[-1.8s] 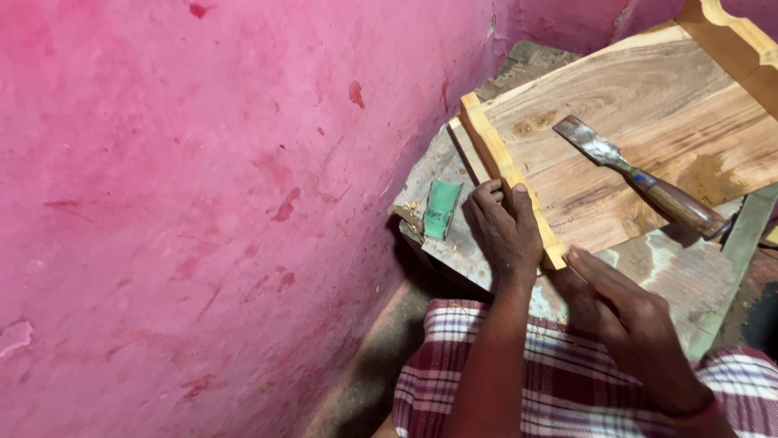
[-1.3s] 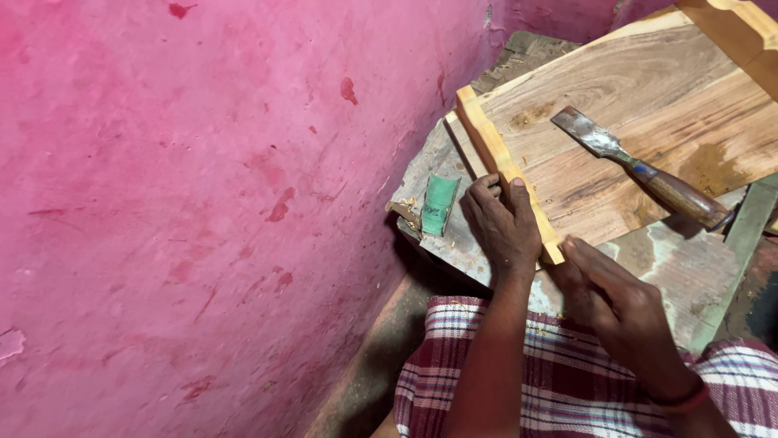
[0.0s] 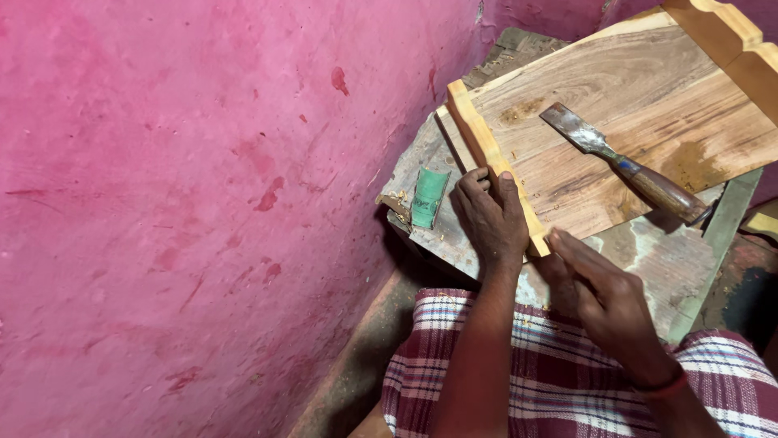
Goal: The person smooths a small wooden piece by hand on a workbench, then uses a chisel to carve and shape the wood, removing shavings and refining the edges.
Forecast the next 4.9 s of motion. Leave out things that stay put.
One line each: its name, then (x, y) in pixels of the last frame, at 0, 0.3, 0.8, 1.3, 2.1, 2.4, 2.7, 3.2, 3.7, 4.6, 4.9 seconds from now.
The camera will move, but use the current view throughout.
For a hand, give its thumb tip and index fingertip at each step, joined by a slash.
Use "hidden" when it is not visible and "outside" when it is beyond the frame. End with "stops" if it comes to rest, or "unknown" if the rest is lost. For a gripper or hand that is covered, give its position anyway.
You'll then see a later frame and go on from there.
small flat brown sanding stick: (559, 249) (555, 243) (566, 264) (555, 240) (560, 242) (557, 241) (561, 242) (566, 252) (565, 254) (557, 247) (555, 243)

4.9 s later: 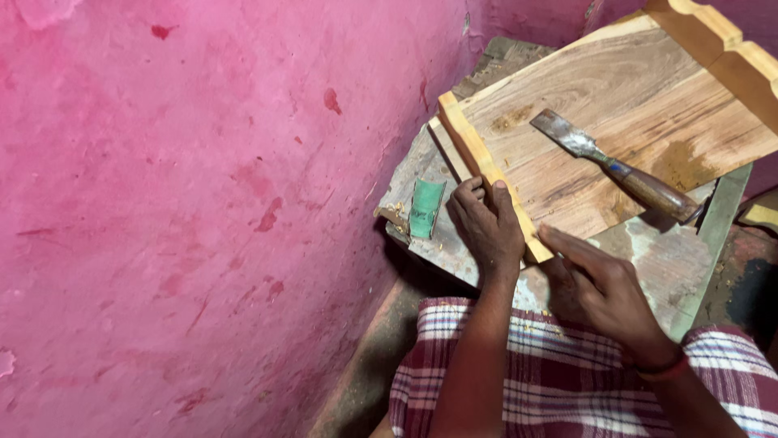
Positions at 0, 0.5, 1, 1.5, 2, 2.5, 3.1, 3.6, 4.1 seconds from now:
small flat brown sanding stick: (551, 243) (553, 240) (550, 239) (582, 234) (543, 243) (542, 239) (538, 239) (550, 244) (536, 239)
right hand: (577, 271)/(547, 232) (581, 271)/(546, 228) (575, 269)/(548, 230) (589, 244)/(579, 224) (583, 268)/(546, 236) (576, 264)/(547, 237) (576, 260)/(544, 235) (585, 266)/(545, 238) (582, 263)/(543, 238)

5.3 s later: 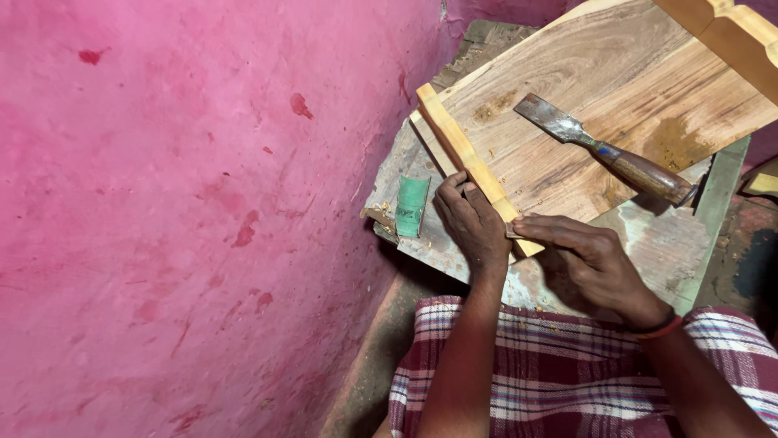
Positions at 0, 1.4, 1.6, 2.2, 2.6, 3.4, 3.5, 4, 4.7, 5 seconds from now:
right hand: (586, 259)/(530, 230) (580, 262)/(532, 230) (581, 264)/(531, 235) (576, 260)/(529, 233) (571, 262)/(528, 234) (567, 260)/(528, 232) (573, 264)/(528, 233) (577, 259)/(530, 231) (572, 261)/(531, 235) (564, 255)/(532, 232)

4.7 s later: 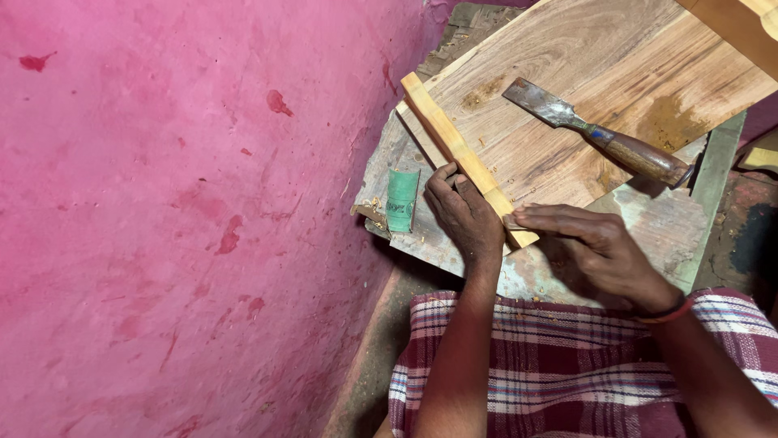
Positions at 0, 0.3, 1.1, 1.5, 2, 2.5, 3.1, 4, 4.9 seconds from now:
small flat brown sanding stick: (519, 223) (518, 223) (530, 224) (515, 222) (530, 223) (519, 223) (516, 223) (515, 222) (547, 241)
right hand: (570, 248)/(527, 223) (561, 242)/(527, 220) (563, 245)/(527, 221) (565, 239)/(527, 219) (566, 240)/(528, 219) (571, 242)/(526, 220) (570, 242)/(524, 220) (556, 235)/(523, 218) (568, 259)/(537, 220)

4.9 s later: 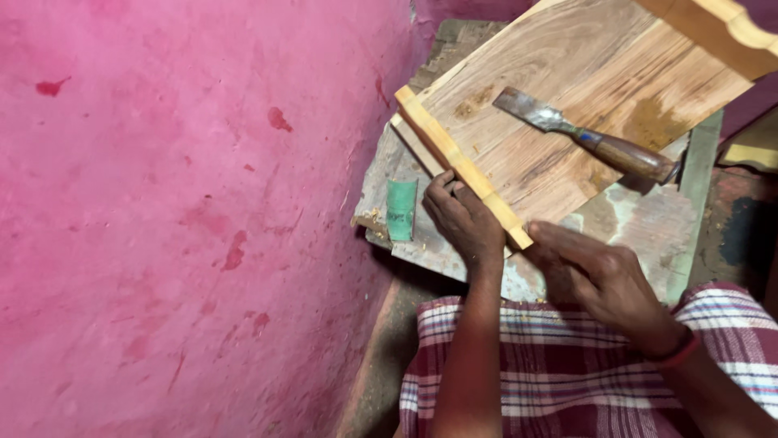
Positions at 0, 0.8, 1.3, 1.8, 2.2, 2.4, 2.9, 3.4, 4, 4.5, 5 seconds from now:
small flat brown sanding stick: (542, 237) (529, 224) (537, 233) (535, 230) (546, 240) (525, 218) (540, 239) (520, 221) (529, 225) (521, 233) (525, 224)
right hand: (564, 254)/(531, 217) (570, 263)/(531, 224) (554, 253)/(530, 220) (559, 252)/(533, 218) (567, 255)/(534, 222) (559, 253)/(526, 217) (543, 258)/(529, 224) (543, 261)/(523, 225) (558, 256)/(524, 218) (542, 262)/(518, 226) (536, 265)/(520, 223)

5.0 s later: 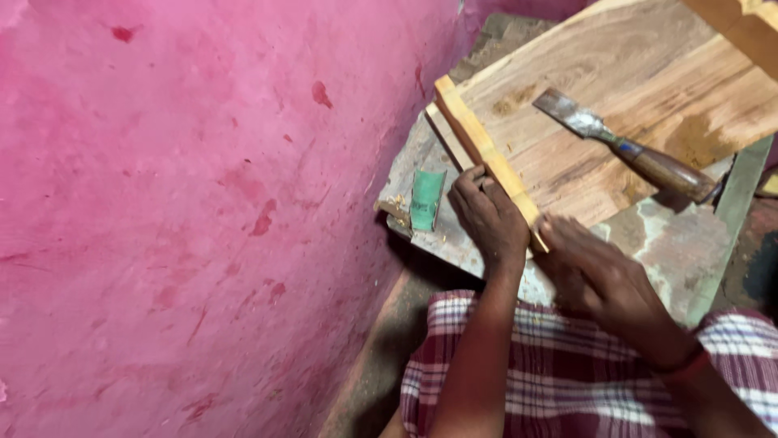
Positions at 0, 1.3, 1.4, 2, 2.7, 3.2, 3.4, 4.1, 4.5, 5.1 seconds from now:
small flat brown sanding stick: (551, 232) (557, 237) (541, 226) (564, 241) (625, 201) (584, 214) (588, 207) (533, 187) stops
left hand: (487, 185)/(481, 176) (488, 184)/(481, 176) (487, 185)/(481, 177) (489, 185)/(481, 176) (487, 187)/(478, 178) (490, 188)/(482, 179) (539, 213)/(494, 195) (556, 235)/(497, 204) (551, 234)/(499, 207) (545, 236)/(516, 205)
right hand: (557, 274)/(547, 230) (555, 273)/(546, 223) (557, 272)/(543, 224) (564, 270)/(553, 223) (629, 215)/(630, 189) (587, 224)/(586, 204) (597, 217)/(595, 195) (589, 159)/(579, 139) (607, 153)/(601, 129) (603, 149)/(606, 124)

